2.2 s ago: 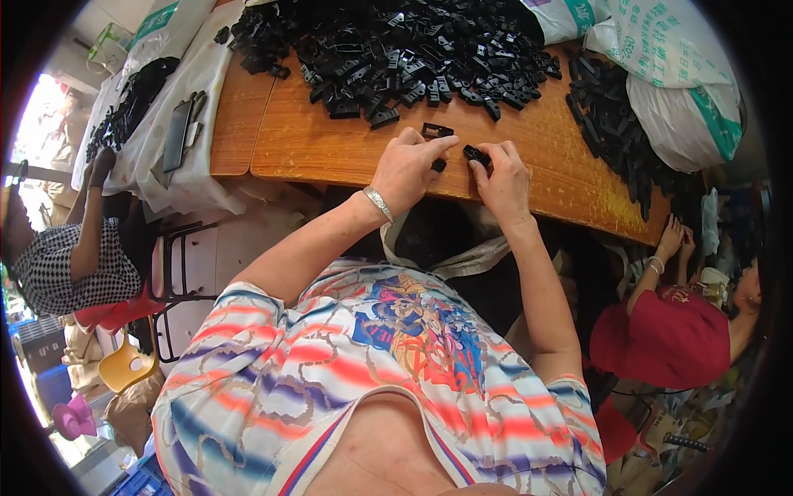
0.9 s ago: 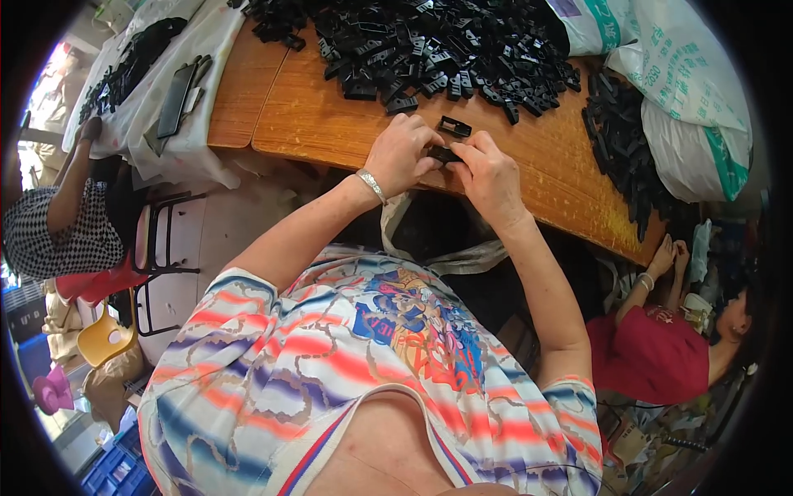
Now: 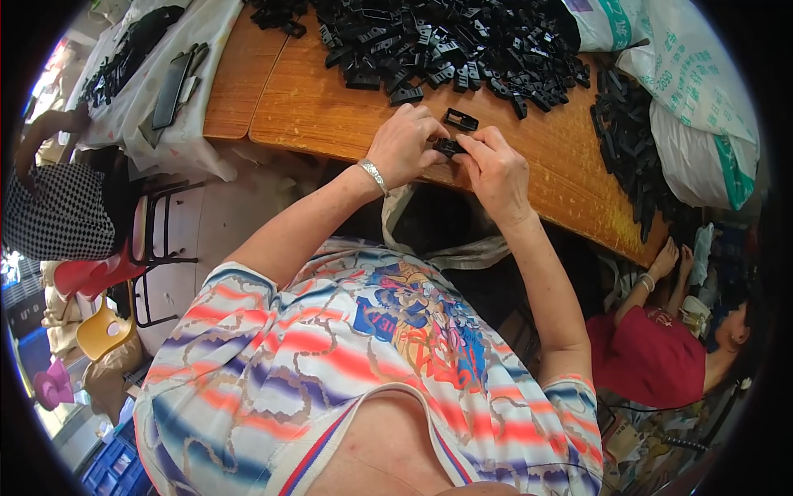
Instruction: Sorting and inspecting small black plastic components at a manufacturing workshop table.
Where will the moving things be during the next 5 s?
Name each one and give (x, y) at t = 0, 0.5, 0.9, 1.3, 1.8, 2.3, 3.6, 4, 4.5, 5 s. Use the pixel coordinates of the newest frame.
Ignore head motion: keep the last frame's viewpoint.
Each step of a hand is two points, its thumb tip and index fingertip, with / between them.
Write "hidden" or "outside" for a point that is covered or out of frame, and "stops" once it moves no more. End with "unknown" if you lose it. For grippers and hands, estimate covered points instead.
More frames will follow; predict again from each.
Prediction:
black plastic insert: (519, 107) (519, 107) (519, 107) (510, 110) (490, 125) (477, 128) hidden hidden hidden hidden
black plastic insert: hidden hidden hidden (495, 92) (495, 92) (495, 92) (492, 97) (484, 115) (456, 126) (452, 142)
left hand: (437, 154)/(440, 137) (435, 154)/(437, 137) (449, 126)/(460, 104) (457, 136)/(461, 117) (452, 134)/(452, 116) (451, 134)/(449, 117) (448, 124)/(450, 117) (442, 132)/(442, 111) (436, 132)/(436, 118) (435, 137)/(438, 120)
right hand: (459, 155)/(460, 137) (458, 161)/(456, 136) (482, 179)/(489, 166) (510, 116)/(514, 110) (488, 133)/(493, 117) (480, 135)/(481, 118) (504, 97)/(492, 85) (487, 119)/(486, 106) (457, 133)/(456, 117) (460, 153)/(457, 131)

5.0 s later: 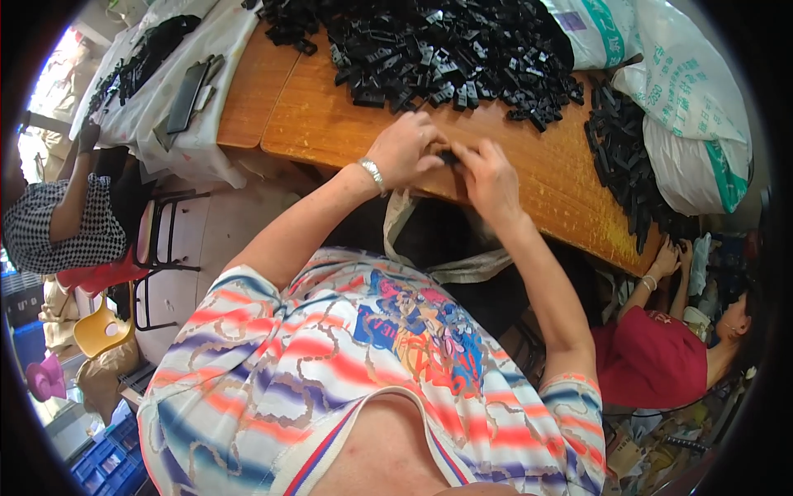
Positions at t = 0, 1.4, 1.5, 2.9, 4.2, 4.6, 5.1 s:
black plastic frame: hidden hidden hidden (469, 146) (466, 153) (453, 225) hidden
black plastic insert: hidden (537, 120) (537, 120) (534, 119) (472, 157) (463, 229) hidden
black plastic frame: hidden hidden hidden hidden hidden (473, 103) (471, 126)
left hand: (435, 154)/(438, 138) (454, 144)/(468, 132) (455, 145)/(467, 133) (463, 144)/(461, 133) (459, 155)/(463, 143) (464, 114)/(473, 102) (458, 120)/(465, 115)
right hand: (458, 170)/(456, 148) (484, 157)/(490, 145) (482, 157)/(488, 144) (533, 124)/(540, 113) (474, 170)/(479, 151) (461, 235)/(467, 218) (522, 107)/(516, 96)

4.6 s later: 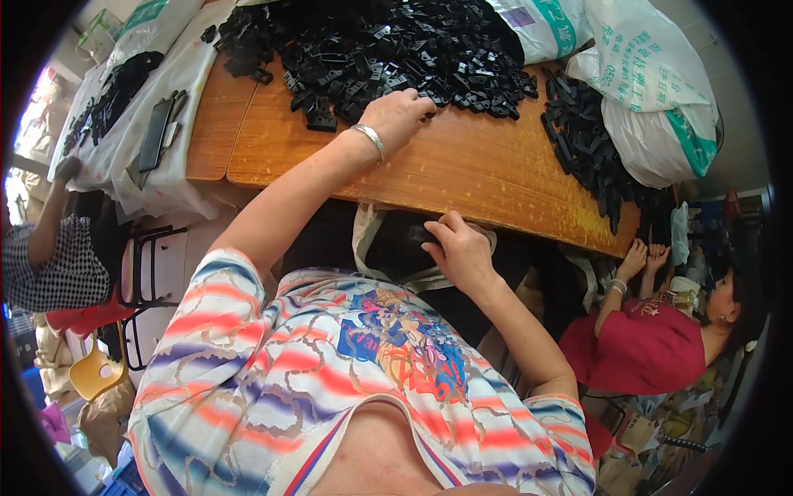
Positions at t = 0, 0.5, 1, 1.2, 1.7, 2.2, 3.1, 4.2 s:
black plastic frame: (428, 113) (428, 136) (427, 152) (427, 151) (419, 150) (418, 151) hidden hidden
black plastic insert: hidden (469, 107) (460, 139) (458, 145) (434, 150) (424, 155) hidden hidden
black plastic frame: hidden hidden hidden hidden hidden hidden (437, 130) (421, 153)
black plastic insert: hidden hidden hidden hidden (484, 114) (484, 114) (484, 114) (437, 153)
left hand: (420, 125)/(428, 112) (415, 132)/(421, 125) (421, 157)/(417, 142) (415, 158)/(417, 141) (414, 154)/(415, 142) (412, 155)/(416, 142) (425, 129)/(427, 118) (415, 159)/(414, 144)
right hand: (429, 243)/(433, 225) (477, 110)/(471, 101) (453, 149)/(466, 136) (452, 154)/(463, 145) (436, 154)/(432, 140) (436, 164)/(426, 147) (493, 139)/(483, 131) (434, 159)/(433, 143)

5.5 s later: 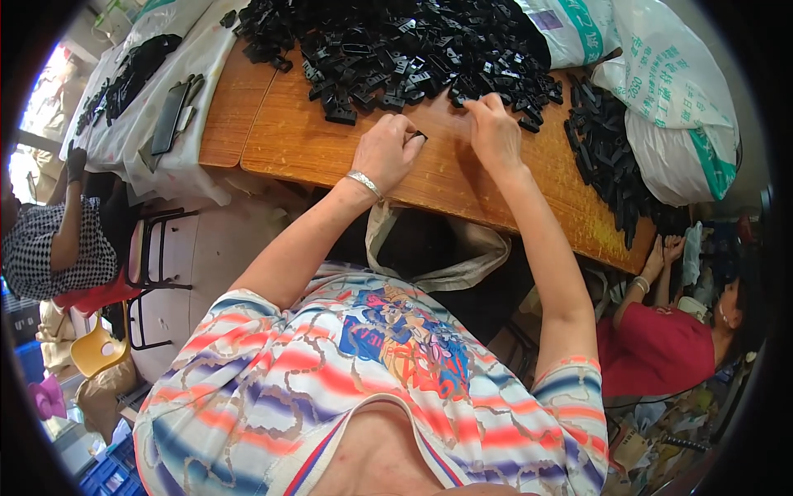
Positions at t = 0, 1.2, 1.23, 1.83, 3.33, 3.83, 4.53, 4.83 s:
black plastic frame: (416, 136) (426, 155) (424, 156) (429, 239) hidden hidden hidden hidden
black plastic insert: (460, 100) (433, 160) (430, 161) (436, 240) hidden hidden hidden hidden
black plastic insert: hidden hidden hidden hidden (454, 133) (430, 157) hidden hidden
left hand: (417, 138)/(410, 133) (419, 160)/(419, 146) (419, 159)/(419, 146) (391, 111)/(394, 97) (418, 157)/(419, 140) (417, 156)/(414, 144) (366, 104)/(372, 93) (422, 109)/(425, 91)
right hand: (472, 113)/(467, 104) (438, 168)/(437, 154) (437, 170)/(435, 154) (437, 244)/(438, 228) (456, 143)/(457, 126) (438, 162)/(431, 147) (441, 237)/(443, 223) (488, 134)/(482, 125)

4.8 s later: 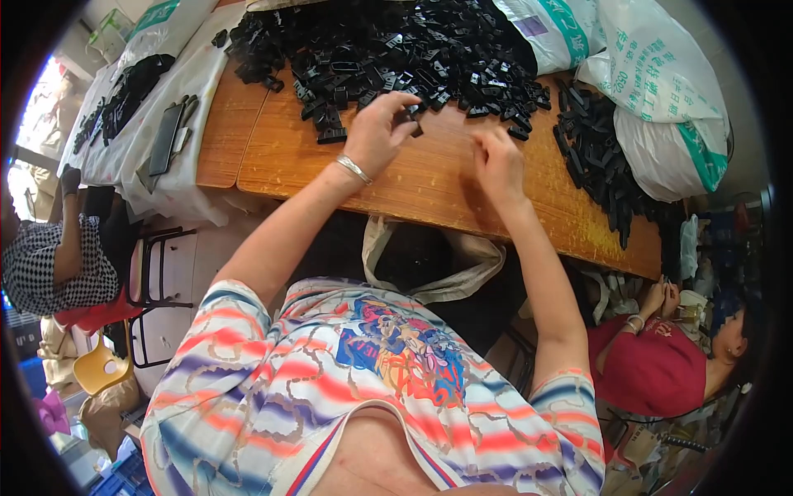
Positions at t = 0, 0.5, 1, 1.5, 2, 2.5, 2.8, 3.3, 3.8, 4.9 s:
black plastic frame: (410, 120) (429, 166) (415, 160) (410, 161) (411, 162) hidden hidden hidden hidden hidden
black plastic insert: hidden (476, 138) (467, 169) (428, 157) (418, 165) hidden hidden hidden hidden hidden
black plastic frame: hidden (380, 127) (380, 127) (380, 127) (380, 127) (390, 129) (420, 160) (417, 160) stops
black plastic insert: hidden hidden hidden hidden hidden hidden hidden (444, 131) (461, 164) (425, 161)
left hand: (413, 122)/(415, 105) (429, 154)/(424, 151) (410, 171)/(409, 147) (407, 168)/(406, 153) (409, 172)/(407, 155) (378, 134)/(383, 120) (410, 166)/(411, 150) (411, 169)/(415, 151) (404, 167)/(404, 147) (408, 167)/(405, 153)
right hand: (479, 144)/(472, 135) (474, 123)/(481, 126) (482, 166)/(481, 157) (431, 163)/(431, 150) (428, 171)/(418, 154) (436, 244)/(435, 230) (461, 123)/(454, 116) (445, 133)/(446, 116) (459, 168)/(470, 160) (431, 166)/(434, 160)

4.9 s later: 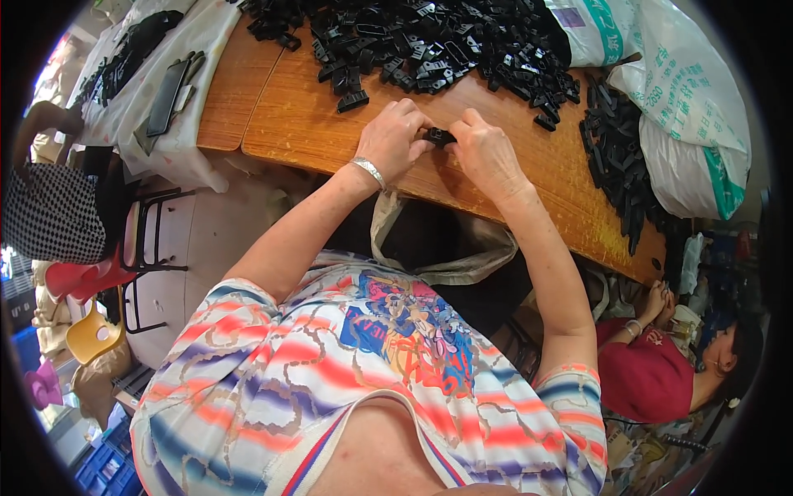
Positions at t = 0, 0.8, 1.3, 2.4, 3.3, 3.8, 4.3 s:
black plastic frame: hidden hidden (440, 109) (435, 143) (439, 154) hidden hidden
black plastic frame: hidden hidden hidden hidden hidden (365, 113) (419, 123)
left hand: (427, 142)/(426, 127) (422, 110)/(425, 90) (433, 115)/(429, 105) (426, 149)/(425, 133) (394, 137)/(398, 114) (360, 113)/(359, 105) (418, 130)/(410, 114)
right hand: (452, 144)/(456, 138) (452, 228)/(460, 216) (494, 125)/(491, 121) (449, 150)/(450, 135) (455, 165)/(449, 148) (444, 221)/(445, 213) (484, 90)/(475, 78)

